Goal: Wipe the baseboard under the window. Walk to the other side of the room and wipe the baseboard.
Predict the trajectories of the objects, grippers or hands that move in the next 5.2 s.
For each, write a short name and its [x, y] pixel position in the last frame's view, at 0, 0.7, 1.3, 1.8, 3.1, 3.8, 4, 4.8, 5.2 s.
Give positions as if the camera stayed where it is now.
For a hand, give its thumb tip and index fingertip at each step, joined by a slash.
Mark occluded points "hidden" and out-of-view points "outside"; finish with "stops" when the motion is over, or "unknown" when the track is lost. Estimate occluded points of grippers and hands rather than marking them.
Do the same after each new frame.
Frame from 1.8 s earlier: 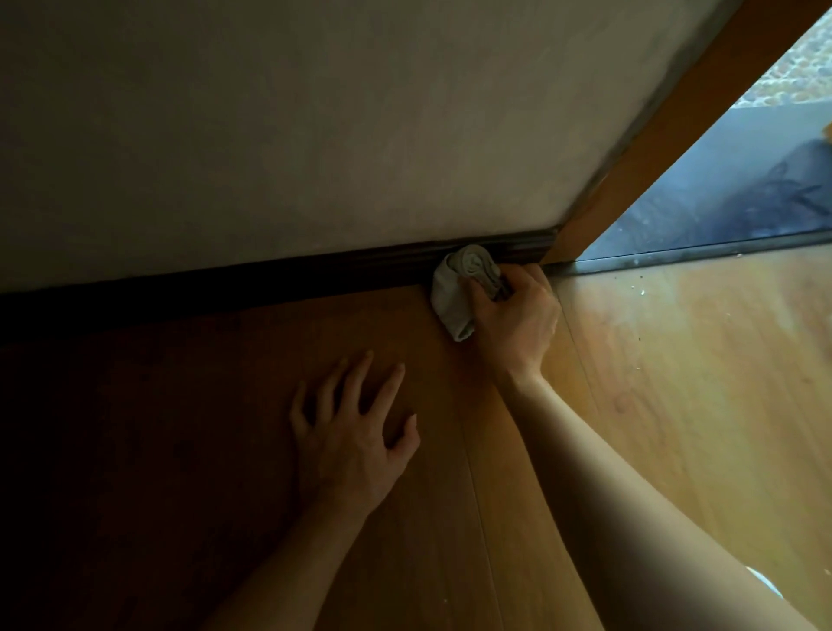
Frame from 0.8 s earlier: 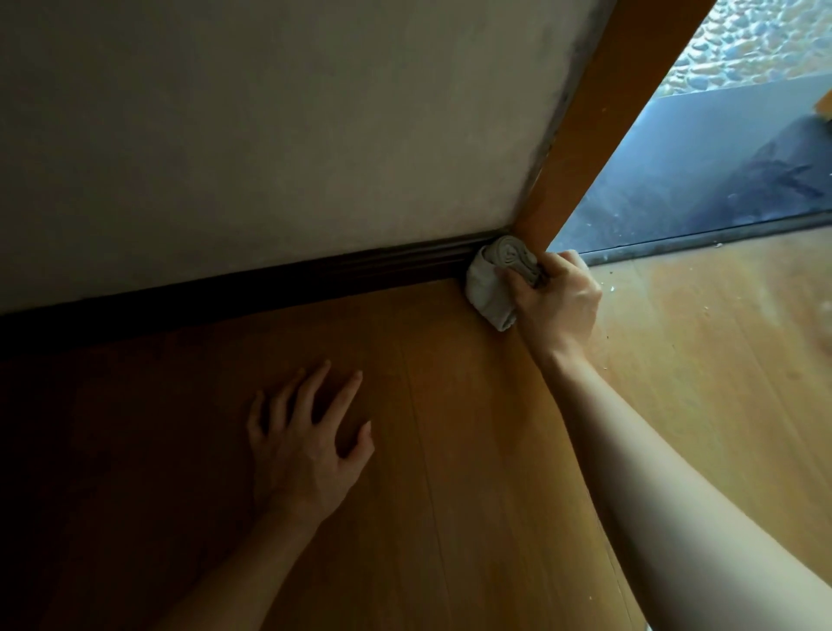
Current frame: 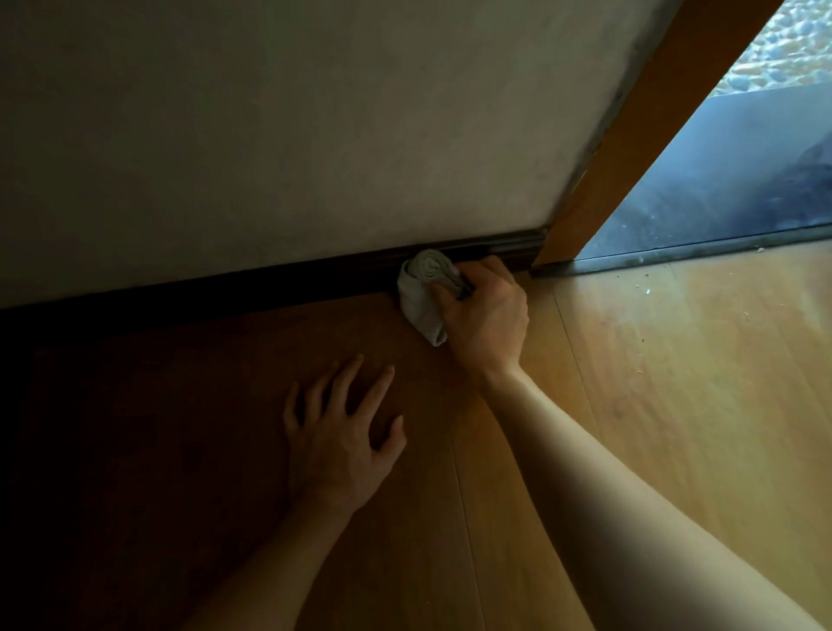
folded grey cleaning cloth: [428, 291] [582, 268] [561, 223] hidden hidden hidden hidden hidden hidden
left hand: [400, 423]/[387, 377] [404, 414]/[390, 364] [460, 332]/[426, 271] unknown
right hand: [436, 281]/[450, 277] [598, 259]/[608, 265] [582, 197]/[579, 208] unknown

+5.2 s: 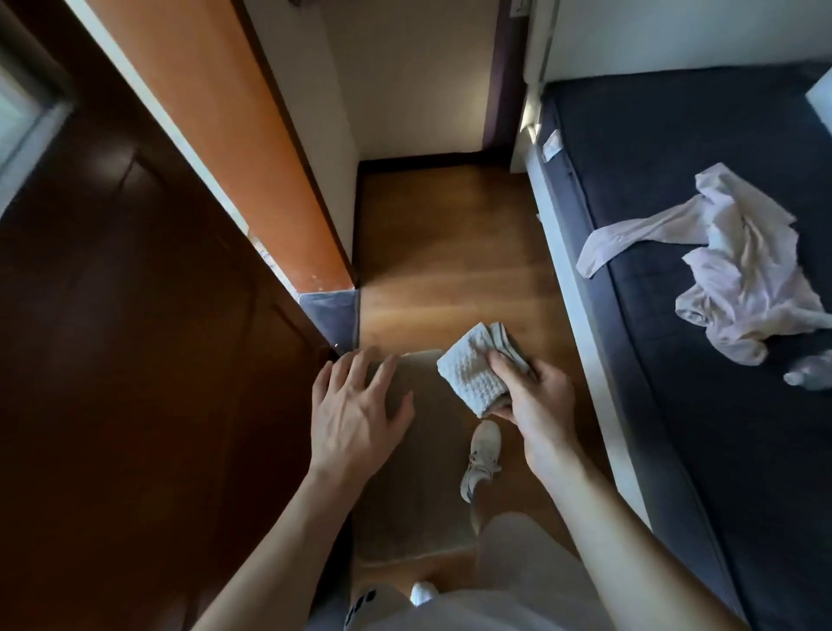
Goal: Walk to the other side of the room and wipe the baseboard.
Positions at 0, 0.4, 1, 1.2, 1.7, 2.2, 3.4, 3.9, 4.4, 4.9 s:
folded grey cleaning cloth: [478, 367] [508, 206] [484, 103] [459, 66] [433, 26] outside [366, 127] [372, 238] [366, 263] [362, 270]
left hand: [404, 393]/[390, 358] [446, 229]/[430, 207] [436, 127]/[424, 114] [422, 89]/[411, 78] [400, 51]/[391, 38] [383, 5]/[368, 9] [385, 147]/[368, 153] [389, 248]/[378, 256] [398, 272]/[388, 278] [399, 274]/[388, 278]
right hand: [491, 355]/[494, 358] [518, 194]/[520, 198] [491, 94]/[492, 102] [465, 56]/[467, 61] [436, 20]/[439, 22] outside [362, 120]/[358, 126] [369, 237]/[367, 235] [365, 262]/[362, 261] [360, 267]/[358, 265]

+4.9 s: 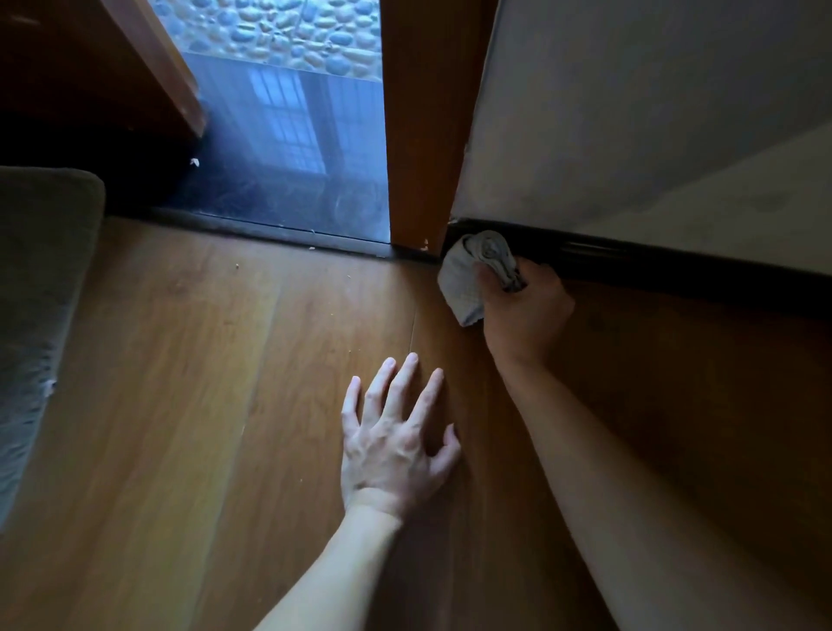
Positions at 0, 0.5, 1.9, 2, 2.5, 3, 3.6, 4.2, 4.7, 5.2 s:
folded grey cleaning cloth: [472, 273] [468, 272] [571, 288] [566, 286] [531, 282] [525, 279] [651, 297] [615, 293] [573, 287] [544, 283]
left hand: [445, 427]/[433, 373] [445, 426]/[433, 373] [451, 432]/[448, 379] [449, 432]/[448, 379] [449, 433]/[449, 382] [455, 435]/[451, 381] [536, 430]/[510, 364] [542, 426]/[520, 355] stops
right hand: [481, 264]/[498, 261] [477, 260]/[493, 254] [587, 277]/[594, 282] [583, 277]/[590, 281] [545, 273]/[548, 287] [537, 268]/[548, 292] [658, 284]/[692, 322] [628, 288]/[649, 320] [586, 280]/[598, 307] [559, 276]/[568, 292]

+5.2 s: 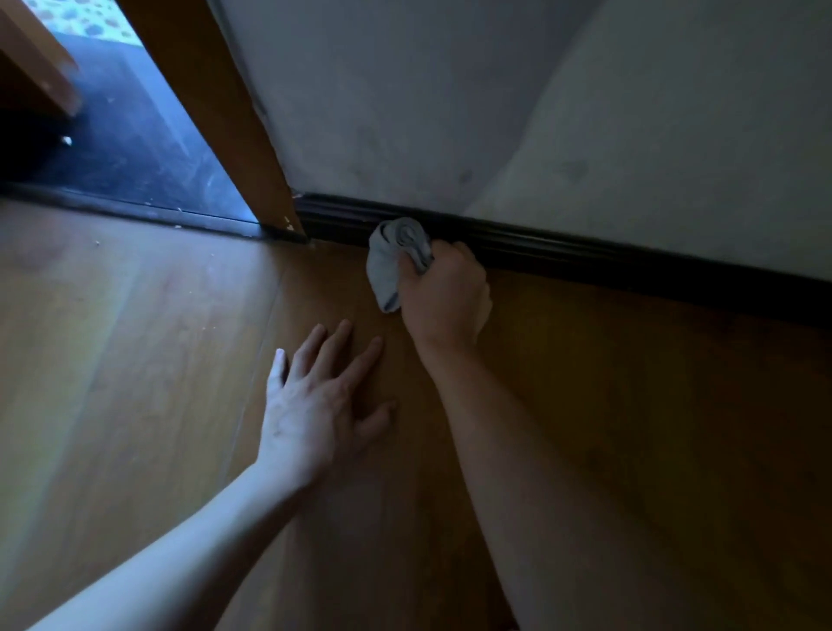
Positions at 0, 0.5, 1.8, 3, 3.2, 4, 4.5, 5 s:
folded grey cleaning cloth: [394, 260] [463, 272] [529, 281] [413, 261] [467, 271] [515, 279] [586, 291] [546, 283]
left hand: [391, 406]/[377, 336] [418, 404]/[406, 341] [454, 414]/[442, 346] [392, 406]/[386, 339] [425, 396]/[420, 329] [446, 412]/[438, 349] stops
right hand: [406, 252]/[422, 270] [479, 263]/[490, 280] [546, 275]/[556, 285] [425, 254]/[439, 269] [484, 264]/[493, 285] [536, 273]/[542, 287] [610, 291]/[616, 306] [567, 279]/[574, 291]

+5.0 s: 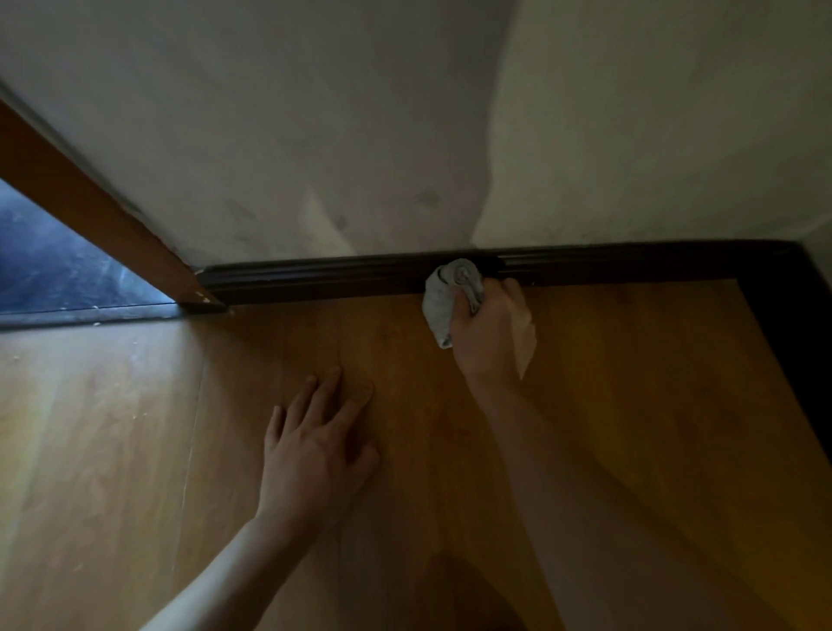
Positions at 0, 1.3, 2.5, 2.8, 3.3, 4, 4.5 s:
folded grey cleaning cloth: [450, 298] [505, 295] [526, 295] [518, 294] [587, 290] [536, 293] [514, 293]
left hand: [376, 443]/[365, 380] [442, 415]/[437, 359] [454, 409]/[445, 356] [454, 408]/[443, 357] [451, 411]/[441, 361] [458, 409]/[445, 356] [466, 412]/[453, 362]
right hand: [465, 291]/[477, 299] [525, 293]/[531, 304] [547, 292]/[552, 296] [535, 293]/[544, 295] [610, 290]/[613, 298] [552, 292]/[556, 296] [527, 288]/[535, 295]

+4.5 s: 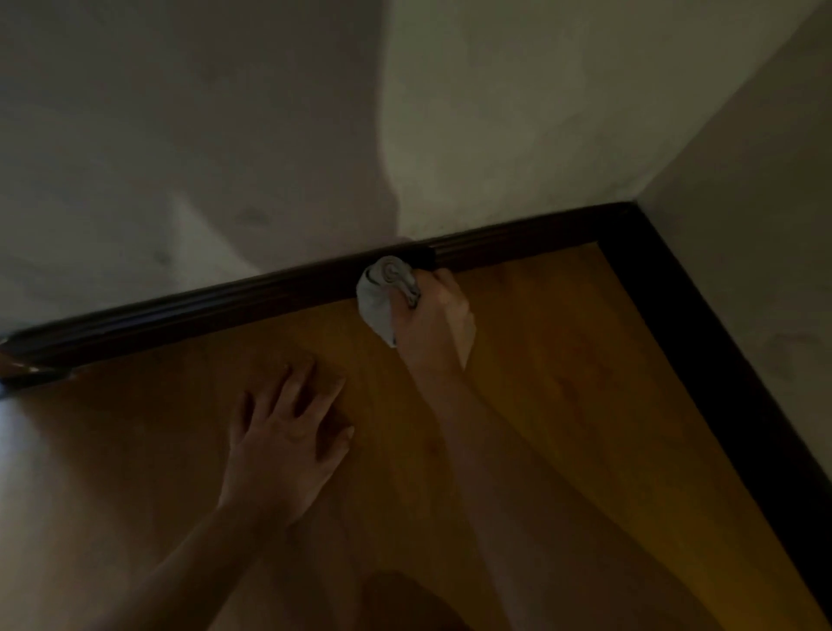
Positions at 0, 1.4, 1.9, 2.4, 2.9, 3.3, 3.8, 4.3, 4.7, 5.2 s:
folded grey cleaning cloth: [385, 295] [447, 282] [517, 266] [514, 266] [512, 266] [569, 253] [534, 259] [540, 257] [595, 242] [602, 239]
left hand: [352, 429]/[339, 377] [375, 395]/[376, 355] [378, 392]/[375, 358] [400, 373]/[399, 336] [446, 385]/[447, 330] [449, 381]/[451, 321] [446, 383]/[447, 329] [462, 378]/[464, 326] [472, 380]/[474, 329] [462, 382]/[474, 326]
right hand: [395, 288]/[408, 293] [464, 279]/[469, 289] [538, 263]/[542, 278] [533, 264]/[537, 278] [530, 262]/[532, 275] [590, 254]/[585, 271] [551, 262]/[550, 280] [559, 259]/[556, 279] [606, 243]/[599, 264] [615, 236]/[607, 251]

